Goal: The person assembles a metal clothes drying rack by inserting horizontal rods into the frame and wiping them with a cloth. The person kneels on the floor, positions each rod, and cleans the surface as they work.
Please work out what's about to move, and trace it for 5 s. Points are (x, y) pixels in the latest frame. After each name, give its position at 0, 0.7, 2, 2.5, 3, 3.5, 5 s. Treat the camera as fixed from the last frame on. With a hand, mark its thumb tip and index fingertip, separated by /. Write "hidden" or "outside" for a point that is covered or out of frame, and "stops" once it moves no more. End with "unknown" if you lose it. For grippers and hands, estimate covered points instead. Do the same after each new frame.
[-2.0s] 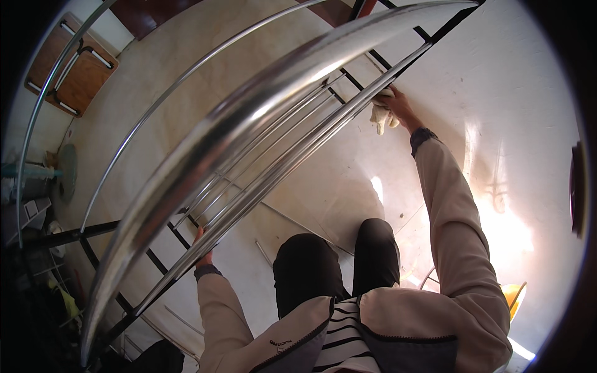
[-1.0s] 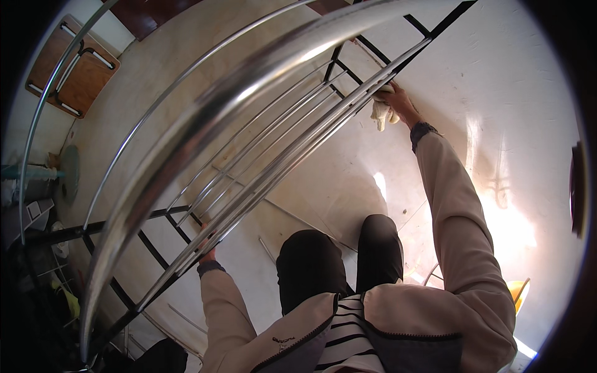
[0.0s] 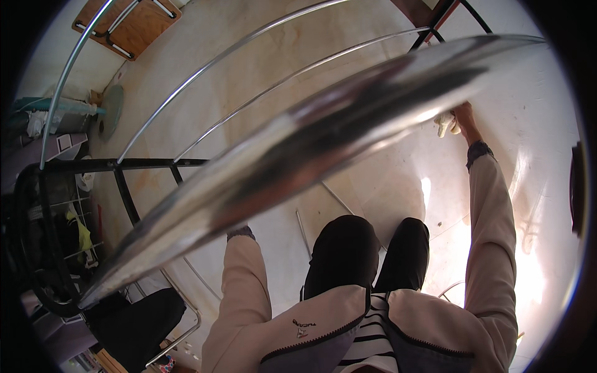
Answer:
black and chrome rack: (298, 131) (294, 132) (305, 129) (300, 129) (291, 117) (297, 109) (298, 129)
left hand: (241, 185)/(245, 185) (242, 185)/(245, 186) (241, 182)/(237, 182) (232, 223)/(231, 226) (299, 184)/(299, 169) (270, 160)/(266, 155) (273, 163)/(274, 154)

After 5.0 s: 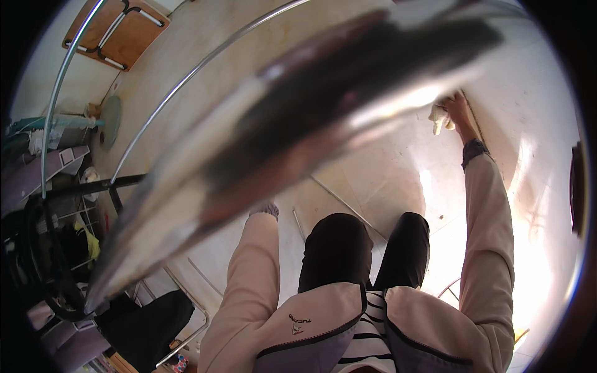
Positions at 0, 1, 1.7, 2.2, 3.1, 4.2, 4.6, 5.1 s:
black and chrome rack: (289, 131) (291, 114) (293, 109) (291, 109) (299, 91) (293, 110) (293, 113) (289, 115)
right hand: (435, 95)/(439, 85) (437, 94)/(439, 84) (437, 97)/(441, 85) (438, 99)/(441, 87) (434, 104)/(442, 91) (439, 107)/(445, 91) stops

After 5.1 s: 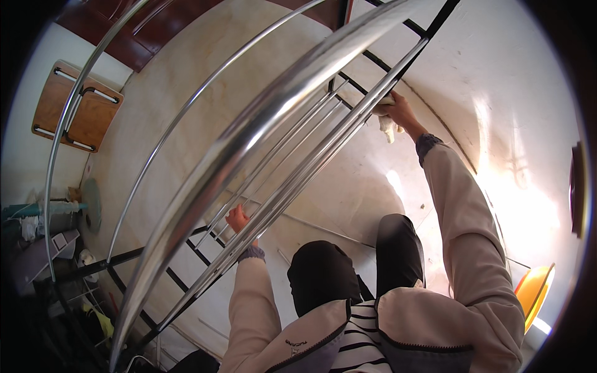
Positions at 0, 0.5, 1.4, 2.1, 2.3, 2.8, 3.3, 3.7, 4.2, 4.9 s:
cream cleaning cloth: (387, 121) (389, 122) (352, 171) (367, 189) (367, 188) (365, 179) (363, 181) (371, 189) (379, 199) (399, 220)
long silver metal rod: (300, 222) (300, 222) (300, 222) (300, 222) (300, 222) (300, 222) (300, 222) (300, 222) (300, 222) (313, 220)
left hand: (243, 215)/(241, 204) (255, 219)/(248, 208) (206, 239)/(215, 235) (210, 232)/(218, 232) (211, 231)/(219, 232) (212, 231)/(219, 232) (212, 231)/(219, 231) (211, 231)/(221, 230) (210, 258)/(214, 259) (316, 220)/(315, 219)
right hand: (380, 105)/(381, 93) (385, 109)/(385, 94) (348, 167)/(352, 179) (350, 171)/(357, 182) (350, 169)/(357, 180) (359, 170)/(363, 179) (360, 173)/(367, 177) (360, 175)/(368, 178) (371, 176)/(368, 184) (398, 198)/(390, 203)

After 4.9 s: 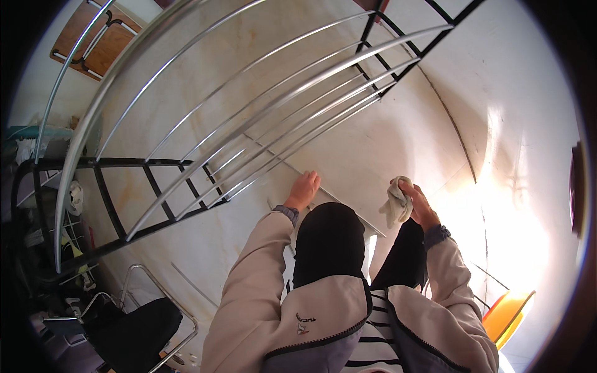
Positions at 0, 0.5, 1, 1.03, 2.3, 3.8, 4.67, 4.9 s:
cream cleaning cloth: (396, 202) (432, 216) (376, 194) (373, 197) (442, 179) (474, 173) (446, 163) (409, 200)
long silver metal rod: (312, 185) (377, 191) (393, 219) (391, 219) (418, 212) (405, 188) (492, 100) (409, 235)
left hand: (315, 184)/(315, 183) (354, 193)/(355, 186) (364, 213)/(363, 204) (359, 216)/(356, 207) (335, 241)/(326, 230) (327, 255)/(319, 241) (418, 263)/(404, 215) (457, 270)/(464, 234)
right hand: (400, 181)/(391, 184) (452, 202)/(434, 198) (389, 186)/(378, 185) (388, 186)/(377, 184) (464, 172)/(448, 159) (491, 170)/(482, 155) (440, 167)/(443, 156) (415, 199)/(424, 193)

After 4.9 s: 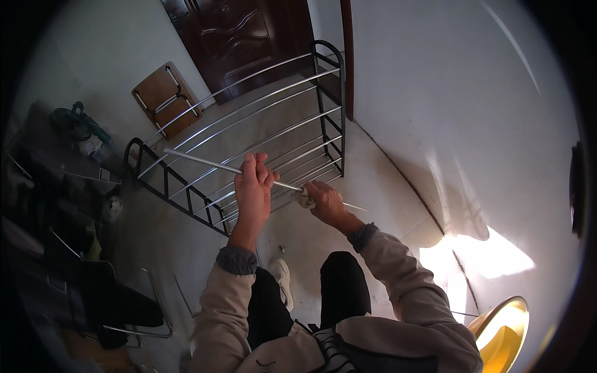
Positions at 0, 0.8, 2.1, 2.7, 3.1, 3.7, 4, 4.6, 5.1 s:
cream cleaning cloth: (304, 198) (390, 189) (386, 228) (291, 211) (368, 227) (370, 186) (341, 193) (359, 236) (349, 172)
long silver metal rod: (271, 182) (217, 218) (249, 216) (248, 194) (242, 209) (249, 209) (259, 210) (242, 208) (279, 189)
left hand: (251, 156)/(264, 157) (182, 200)/(193, 208) (188, 195)/(198, 203) (244, 176)/(254, 187) (200, 189)/(209, 197) (199, 183)/(210, 194) (229, 181)/(239, 193) (199, 187)/(210, 195) (287, 186)/(283, 176)
right hand: (313, 202)/(309, 191) (390, 187)/(388, 186) (394, 222)/(393, 216) (292, 219)/(285, 201) (369, 228)/(368, 220) (397, 169)/(369, 172) (352, 173)/(334, 177) (363, 229)/(363, 224) (369, 159)/(357, 160)

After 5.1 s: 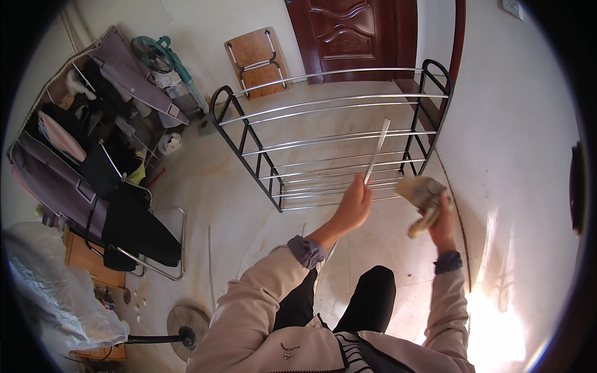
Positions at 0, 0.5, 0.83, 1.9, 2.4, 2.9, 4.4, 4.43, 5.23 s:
cream cleaning cloth: (423, 199) (449, 137) (422, 181) (485, 197) (474, 199) (388, 200) (354, 251) (358, 251) (463, 259)
long silver metal rod: (360, 189) (392, 185) (397, 191) (375, 194) (369, 210) (379, 174) (321, 224) (323, 227) (333, 224)
left hand: (368, 190)/(368, 179) (380, 199)/(373, 200) (390, 199)/(381, 199) (349, 203)/(344, 201) (362, 214)/(356, 212) (340, 164)/(344, 148) (304, 211)/(314, 220) (306, 215)/(314, 226) (317, 227)/(312, 224)
right hand: (444, 194)/(433, 190) (481, 125)/(463, 121) (460, 161)/(447, 156) (508, 200)/(498, 187) (483, 177)/(476, 179) (381, 184)/(388, 183) (354, 241)/(356, 237) (360, 242)/(361, 237) (455, 258)/(459, 255)

